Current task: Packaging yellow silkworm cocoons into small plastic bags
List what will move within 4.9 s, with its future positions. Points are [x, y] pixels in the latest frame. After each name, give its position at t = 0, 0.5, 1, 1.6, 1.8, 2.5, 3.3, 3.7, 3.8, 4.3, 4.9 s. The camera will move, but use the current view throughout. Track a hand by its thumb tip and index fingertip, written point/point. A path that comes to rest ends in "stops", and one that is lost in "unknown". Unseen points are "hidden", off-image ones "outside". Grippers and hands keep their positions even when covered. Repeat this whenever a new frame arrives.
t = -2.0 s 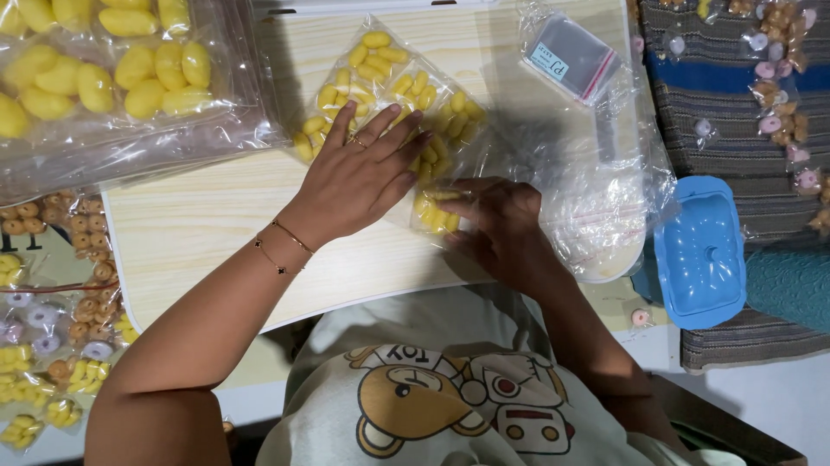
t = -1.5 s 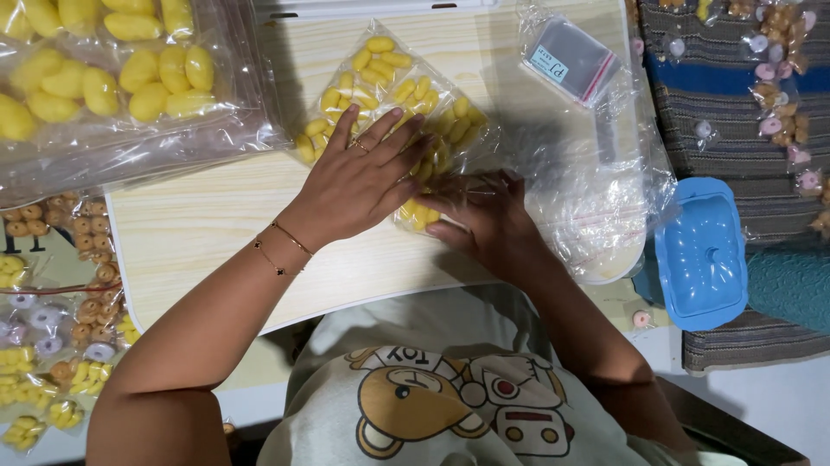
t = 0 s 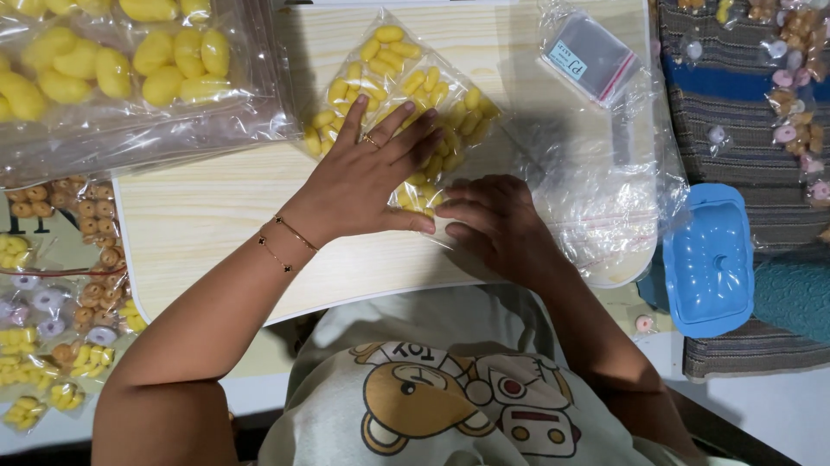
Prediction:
left hand: [442, 237]/[434, 148] [437, 200]/[433, 149] [425, 174]/[435, 145] stops
right hand: [446, 230]/[437, 210] [448, 221]/[445, 207] [453, 223]/[451, 208] [455, 221]/[447, 209] [453, 221]/[443, 210] [455, 222]/[445, 211] [454, 221]/[444, 210] [453, 222]/[444, 212] [453, 222]/[447, 210] [451, 228]/[445, 210] [449, 194]/[443, 163]

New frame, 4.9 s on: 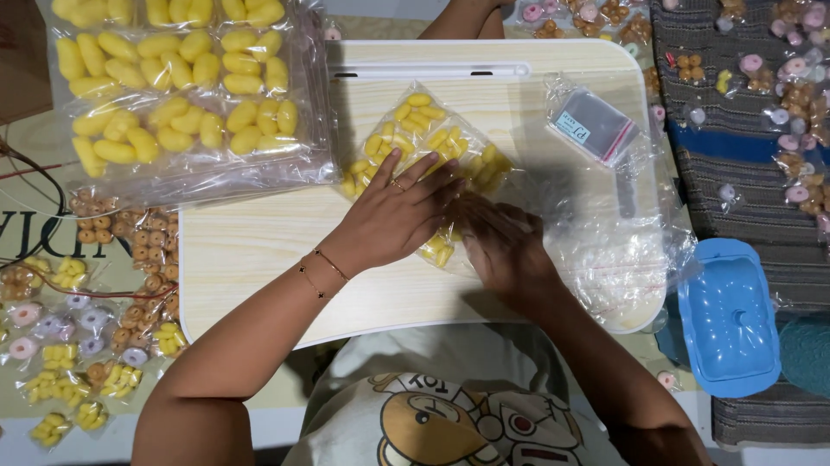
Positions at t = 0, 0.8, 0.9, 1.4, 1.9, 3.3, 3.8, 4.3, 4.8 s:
left hand: [445, 219]/[460, 191] [452, 232]/[451, 197] [452, 233]/[450, 198] [454, 230]/[465, 204] [453, 223]/[459, 203] [473, 210]/[487, 180] [473, 212]/[486, 183] [502, 212]/[510, 173] [504, 247]/[524, 213]
right hand: [465, 235]/[460, 208] [472, 235]/[473, 226] [471, 243]/[475, 234] [457, 266]/[450, 246] [450, 274]/[440, 238] [477, 226]/[477, 215] [476, 223]/[489, 213] [477, 237]/[495, 212] [594, 249]/[590, 231]

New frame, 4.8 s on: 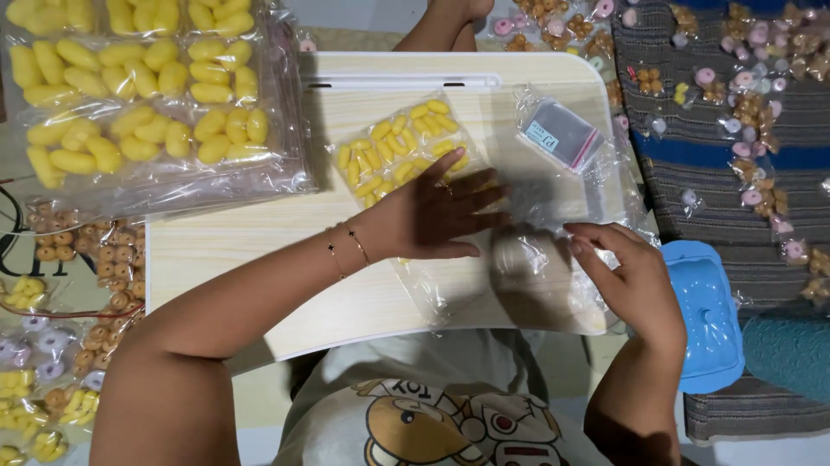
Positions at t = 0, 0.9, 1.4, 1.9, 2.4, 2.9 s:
small packet of yellow cocoons: [410, 243] [392, 229] [398, 219] [394, 219] [392, 236] [396, 240]
left hand: [482, 250]/[500, 217] [382, 308]/[404, 284] [403, 316]/[417, 238] [406, 296]/[422, 233] [387, 283]/[384, 275] [376, 251]/[379, 247]
right hand: [568, 250]/[564, 233] [511, 262]/[497, 256] [513, 257]/[513, 254] [512, 261]/[514, 256] [507, 259]/[509, 253] [509, 234]/[513, 228]

